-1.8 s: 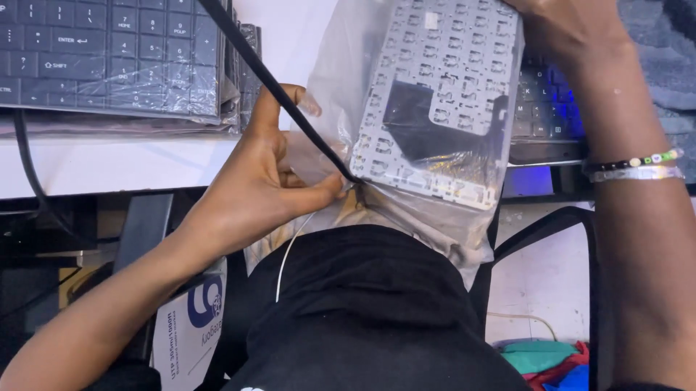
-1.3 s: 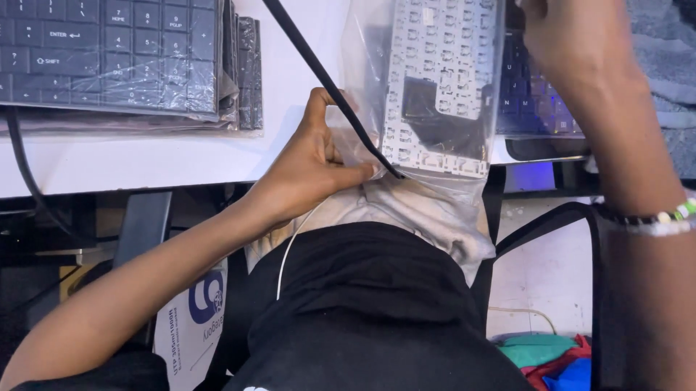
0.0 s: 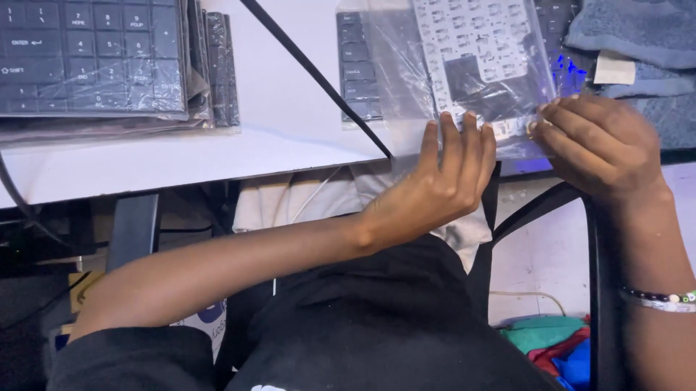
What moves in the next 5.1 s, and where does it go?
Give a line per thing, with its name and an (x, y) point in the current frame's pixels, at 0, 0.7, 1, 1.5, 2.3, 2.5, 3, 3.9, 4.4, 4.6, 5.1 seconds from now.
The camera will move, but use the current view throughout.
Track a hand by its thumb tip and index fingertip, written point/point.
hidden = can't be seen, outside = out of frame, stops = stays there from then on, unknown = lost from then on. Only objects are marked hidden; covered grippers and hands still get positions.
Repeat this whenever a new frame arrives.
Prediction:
silver-backed laptop keyboard in clear plastic bag: (476, 33) (477, 27) (478, 29) (479, 27) (478, 20) (478, 20) (477, 19) (475, 16) stops
left hand: (476, 161)/(487, 126) (468, 163)/(478, 158) (482, 171)/(486, 161) (468, 161)/(467, 144) (432, 137)/(452, 160) (419, 135)/(464, 135) (471, 121)/(468, 129) (442, 106)/(438, 103) (410, 108)/(435, 90) (389, 104)/(431, 93) (387, 92)/(408, 98)
right hand: (538, 132)/(537, 126) (530, 145)/(529, 150) (535, 149)/(530, 151) (540, 138)/(540, 137) (556, 109)/(545, 117) (543, 121)/(552, 119) (554, 106)/(559, 106) (561, 74)/(558, 74) (558, 61)/(559, 73) (558, 63)/(562, 73) (547, 58)/(568, 69)

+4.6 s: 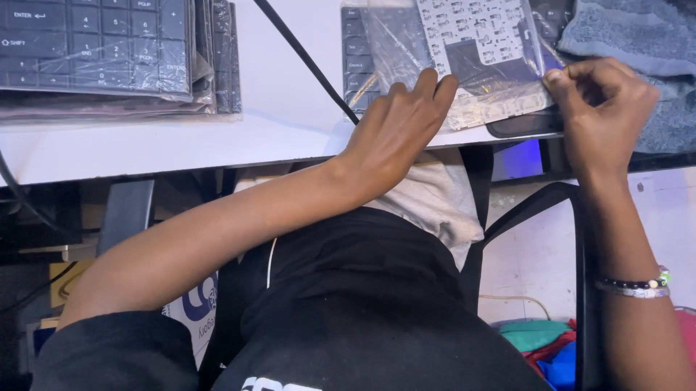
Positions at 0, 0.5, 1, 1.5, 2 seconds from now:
left hand: (391, 103)/(433, 93) (390, 91)/(411, 97) (500, 177)/(468, 201) (480, 139)/(524, 115) (461, 129)/(504, 109)

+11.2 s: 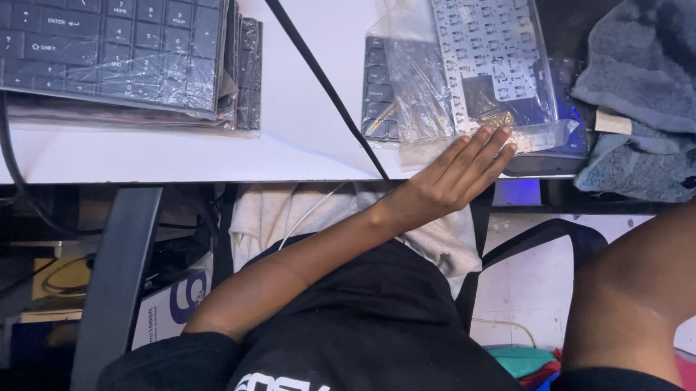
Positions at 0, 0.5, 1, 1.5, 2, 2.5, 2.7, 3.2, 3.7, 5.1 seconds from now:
white sheet of sticker labels: hidden hidden (578, 55) (577, 52) (563, 44) (570, 52) (574, 52) (565, 44) (564, 47) (579, 45)
left hand: (484, 165)/(513, 148) (485, 165)/(515, 147) (489, 168)/(515, 146) (503, 185)/(526, 143) (542, 181)/(513, 141) (525, 136)/(519, 138) (499, 125)/(524, 132) (519, 104)/(580, 73) (520, 110)/(562, 77) (524, 109)/(565, 70)

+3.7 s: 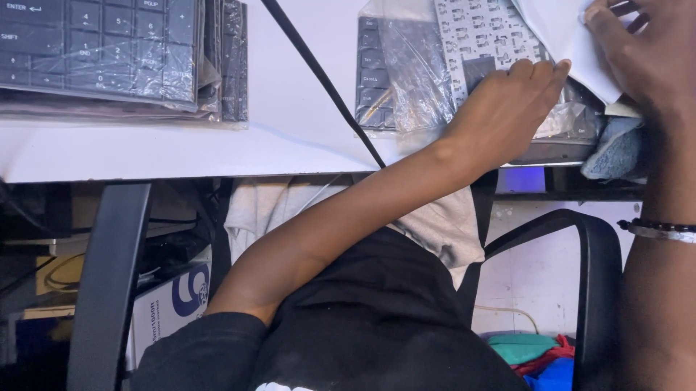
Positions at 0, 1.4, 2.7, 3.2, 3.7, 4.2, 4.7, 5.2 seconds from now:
white sheet of sticker labels: (568, 27) (584, 24) (572, 27) (578, 31) (600, 41) (609, 45) (600, 55) (600, 55)
small white sticker label: hidden hidden hidden (581, 45) (589, 78) (609, 74) (607, 74) (605, 80)
left hand: (520, 97)/(564, 60) (523, 95)/(568, 52) (529, 91)/(571, 46) (529, 92)/(564, 49) (529, 91)/(567, 46) (521, 83)/(568, 42) (524, 80)/(557, 77) (542, 105)/(556, 116)
right hand: (596, 9)/(593, 14) (575, 84)/(581, 49) (575, 59)/(588, 47) (586, 60)/(594, 51) (595, 70)/(602, 67) (614, 77)/(623, 79) (617, 71)/(632, 76) (617, 80)/(624, 78)

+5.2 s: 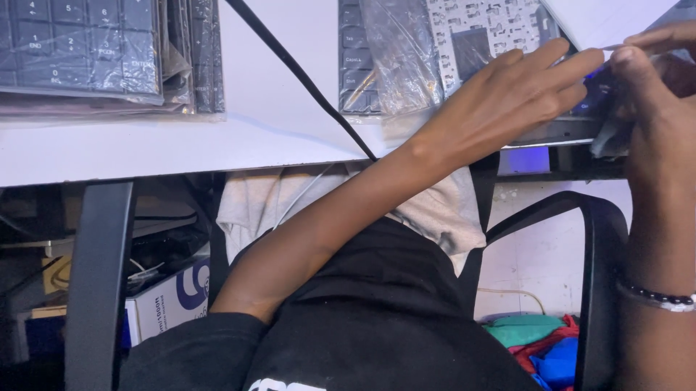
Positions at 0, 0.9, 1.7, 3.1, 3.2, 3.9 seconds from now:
small white sticker label: (610, 51) (559, 78) (555, 78) (551, 77) stops
left hand: (542, 81)/(557, 92) (520, 118)/(506, 132) (519, 109)/(534, 85) (528, 103)/(534, 78) stops
right hand: (623, 50)/(630, 47) (572, 76)/(583, 78) (578, 67)/(579, 76) (565, 78)/(563, 73) (565, 77)/(563, 73) (565, 79)/(550, 80)

